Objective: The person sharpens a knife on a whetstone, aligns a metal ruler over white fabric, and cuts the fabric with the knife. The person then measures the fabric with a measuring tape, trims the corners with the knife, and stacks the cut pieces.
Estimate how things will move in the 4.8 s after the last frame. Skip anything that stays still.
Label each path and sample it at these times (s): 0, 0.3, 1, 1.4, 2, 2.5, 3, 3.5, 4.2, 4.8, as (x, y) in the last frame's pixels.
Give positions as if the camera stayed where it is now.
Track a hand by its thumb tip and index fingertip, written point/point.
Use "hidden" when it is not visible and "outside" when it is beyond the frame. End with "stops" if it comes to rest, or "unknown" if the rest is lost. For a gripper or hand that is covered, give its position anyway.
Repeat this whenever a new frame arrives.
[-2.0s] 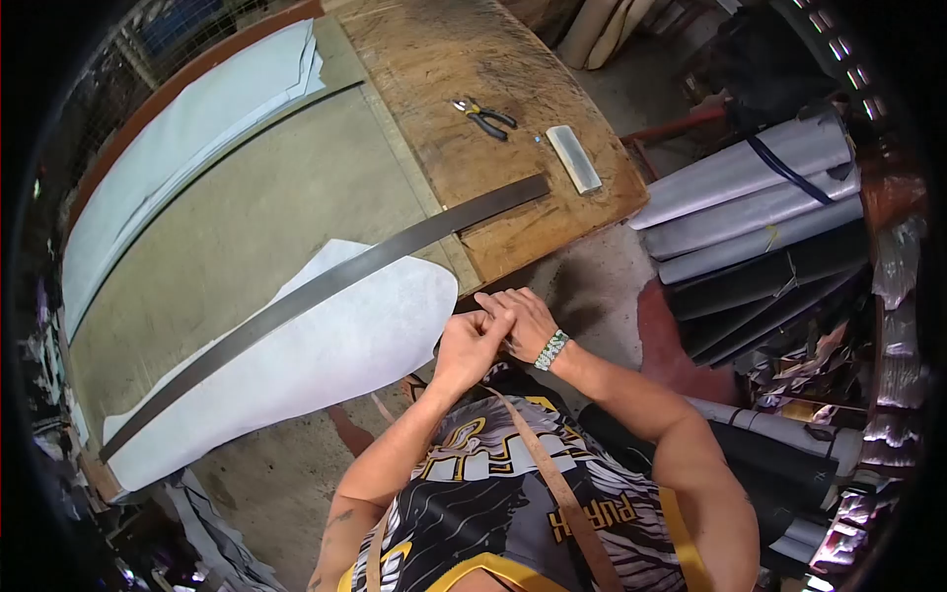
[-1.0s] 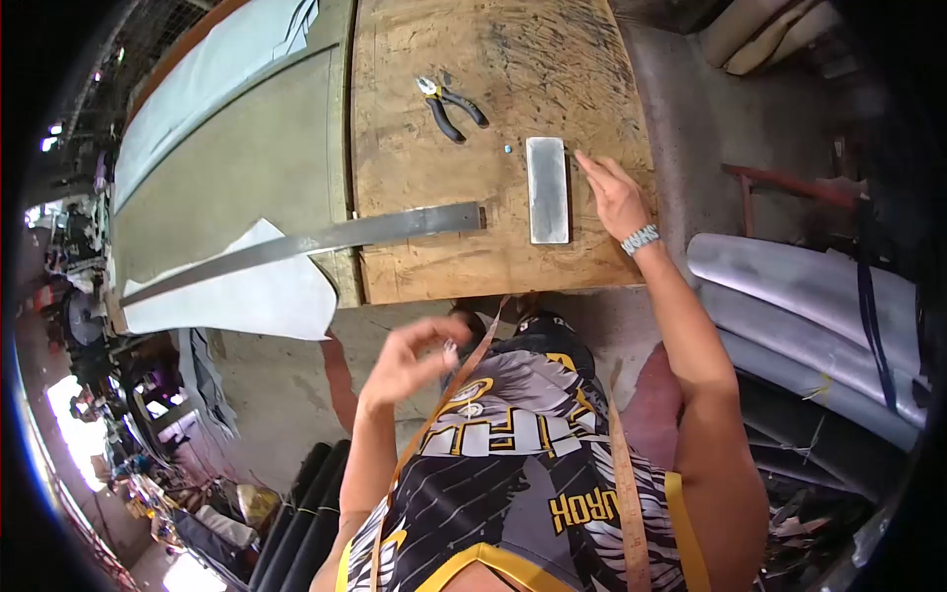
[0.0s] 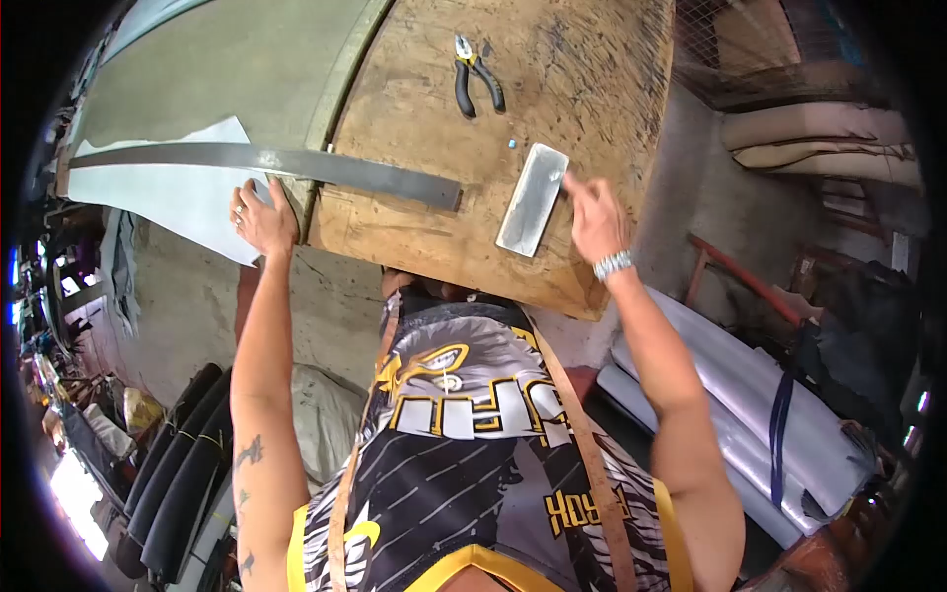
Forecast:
knife with brown and teal handle: (565, 184) (563, 184) (559, 186) (555, 191) (541, 210) (546, 204) (549, 189) (543, 197) hidden hidden
right hand: (580, 202)/(566, 176) (579, 201)/(567, 172) (570, 209)/(556, 177) (557, 188)/(575, 207) (544, 214)/(573, 225) (544, 197)/(577, 213) (547, 186)/(578, 203) (542, 192)/(568, 212) (556, 207)/(542, 187) (577, 192)/(566, 171)

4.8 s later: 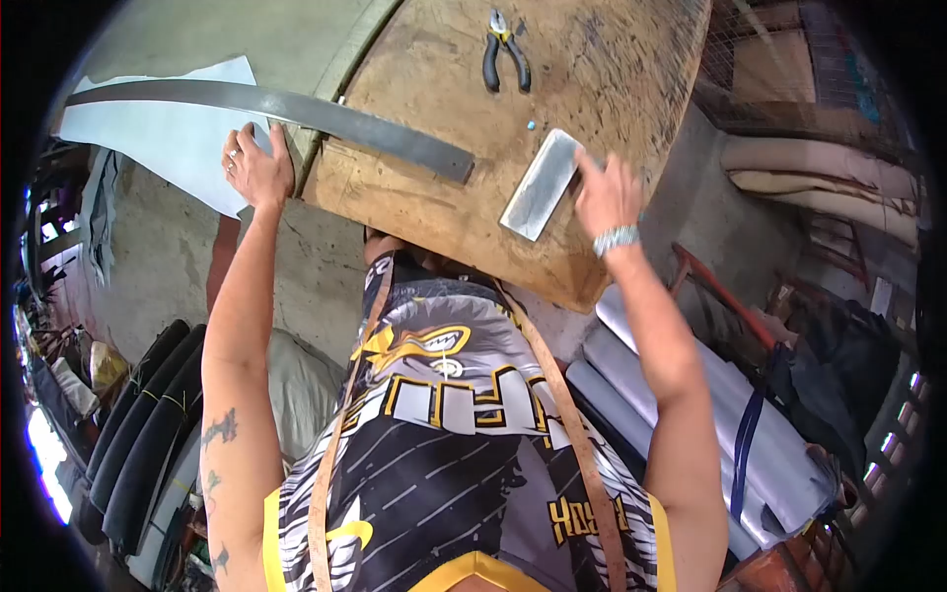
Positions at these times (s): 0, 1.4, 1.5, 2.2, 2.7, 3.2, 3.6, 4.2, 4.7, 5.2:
left hand: (279, 132)/(248, 130) (218, 114)/(206, 83) (209, 120)/(202, 86) (194, 118)/(189, 85) (106, 100)/(99, 93) unknown
right hand: (591, 183)/(583, 160) (389, 58)/(386, 36) (318, 45)/(319, 29) (326, 28)/(330, 45) (319, 35)/(333, 54) unknown

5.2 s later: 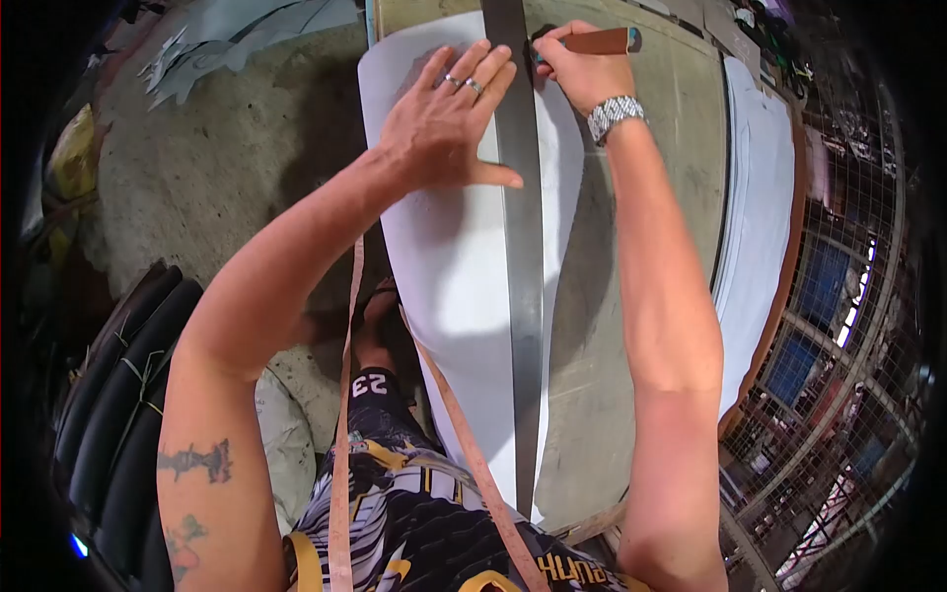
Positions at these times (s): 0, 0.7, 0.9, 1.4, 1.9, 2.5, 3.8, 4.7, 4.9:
knife with brown and teal handle: (586, 43) (595, 229) (592, 277) (578, 352) (561, 474) (558, 474) (562, 525) (565, 525) (563, 517)
thin white fabric offcut strip: hidden hidden hidden hidden hidden hidden (536, 515) (537, 501) (548, 480)
left hand: (515, 172)/(512, 62) (520, 321)/(517, 232) (515, 324)/(514, 232) (524, 442)/(521, 399) (517, 430)/(518, 396) (519, 503)/(522, 492) (533, 526)/(543, 522) (530, 562)/(534, 561) (546, 486)/(563, 482)
right hand: (539, 39)/(546, 49) (556, 175)/(560, 166) (553, 276)/(556, 271) (550, 360)/(554, 349) (542, 480)/(544, 475) (540, 481)/(547, 474) (559, 533)/(561, 531) (546, 539)/(560, 535) (556, 533)/(569, 529)

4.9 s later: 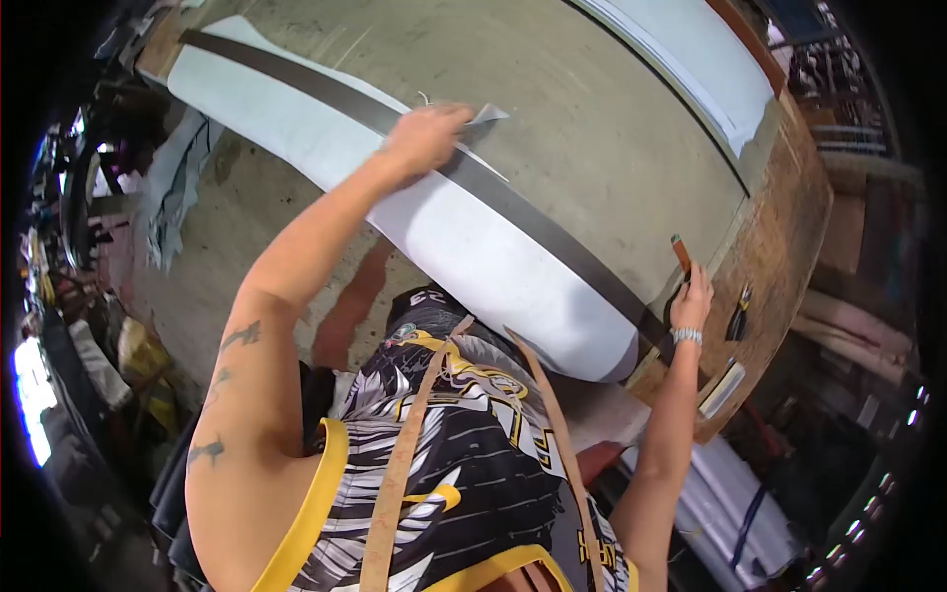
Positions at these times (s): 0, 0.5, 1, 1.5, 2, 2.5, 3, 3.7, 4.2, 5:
knife with brown and teal handle: (684, 260) (674, 258) (679, 247) (684, 267) (684, 267) (684, 267) (684, 267) (684, 267) (684, 267) (707, 240)
thin white fabric offcut strip: (429, 118) (434, 114) (388, 123) (205, 125) (217, 334) (306, 504) (384, 541) hidden hidden hidden
left hand: (454, 134)/(472, 113) (429, 108)/(428, 97) (588, 183)/(601, 167) unknown
right hand: (686, 284)/(697, 261) (682, 266)/(689, 266) (668, 252)/(684, 239) (403, 171)/(416, 154) (242, 248)/(246, 250) (295, 436)/(291, 432) (318, 474)/(318, 470) (370, 396)/(371, 385) (576, 308)/(581, 298) (706, 247)/(712, 239)

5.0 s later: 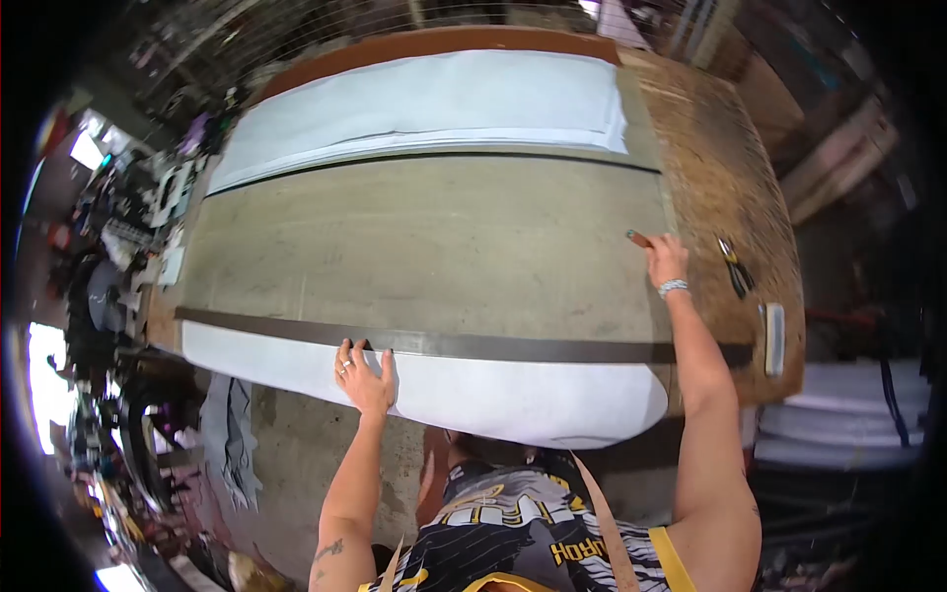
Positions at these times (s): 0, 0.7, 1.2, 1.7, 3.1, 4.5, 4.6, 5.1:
long metal ruler: (444, 345) (401, 341) (314, 343) (285, 234) (402, 266) (463, 350) (439, 351) (324, 334)
large white fabric sheet: (436, 391) (436, 391) (436, 391) (359, 359) (386, 323) (425, 284) (425, 284) (337, 288)
left hand: (386, 355)/(362, 343) (374, 359)/(354, 347) (366, 363)/(330, 358) (321, 332)/(303, 315) (456, 392)/(454, 339) (377, 433)/(373, 428) (357, 427)/(355, 423) (228, 353)/(234, 357)
right hand: (651, 251)/(650, 239) (688, 346)/(706, 342) (763, 304)/(762, 280) unknown

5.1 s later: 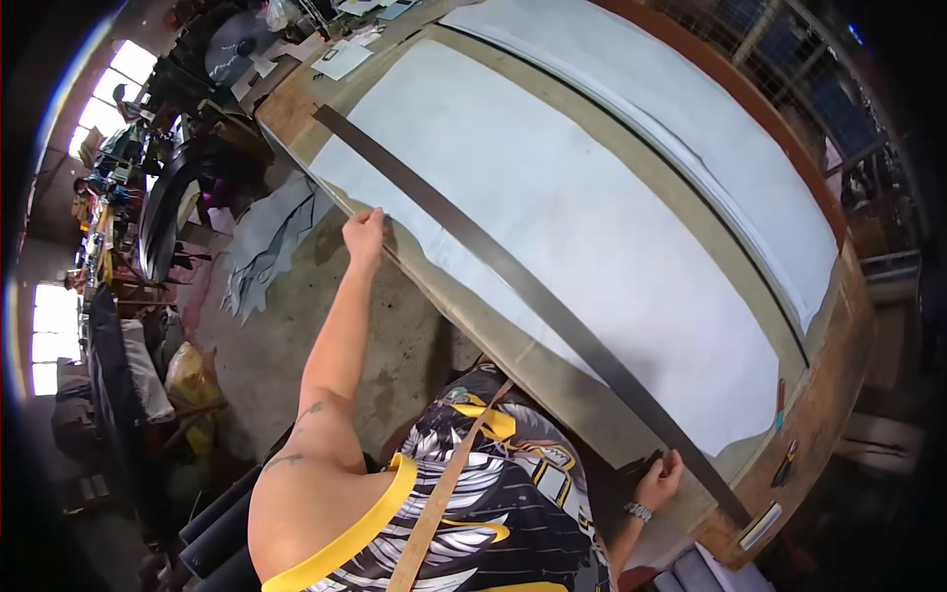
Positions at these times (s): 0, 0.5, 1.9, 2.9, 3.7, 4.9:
long metal ruler: (521, 281) (518, 284) (510, 277) (569, 346) stops
large white fabric sheet: (547, 237) (551, 224) (534, 204) (605, 265) (600, 272) (648, 310)
left hand: (381, 210)/(382, 217) (348, 176)/(346, 189) (348, 185)/(346, 205) (498, 301)/(501, 311) (523, 312)/(527, 325) (520, 305)/(519, 319)
right hand: (663, 462)/(676, 451) (638, 429)/(640, 421) (631, 420)/(636, 418) (761, 417)/(755, 424) (766, 408)/(760, 415) (765, 408)/(761, 424)

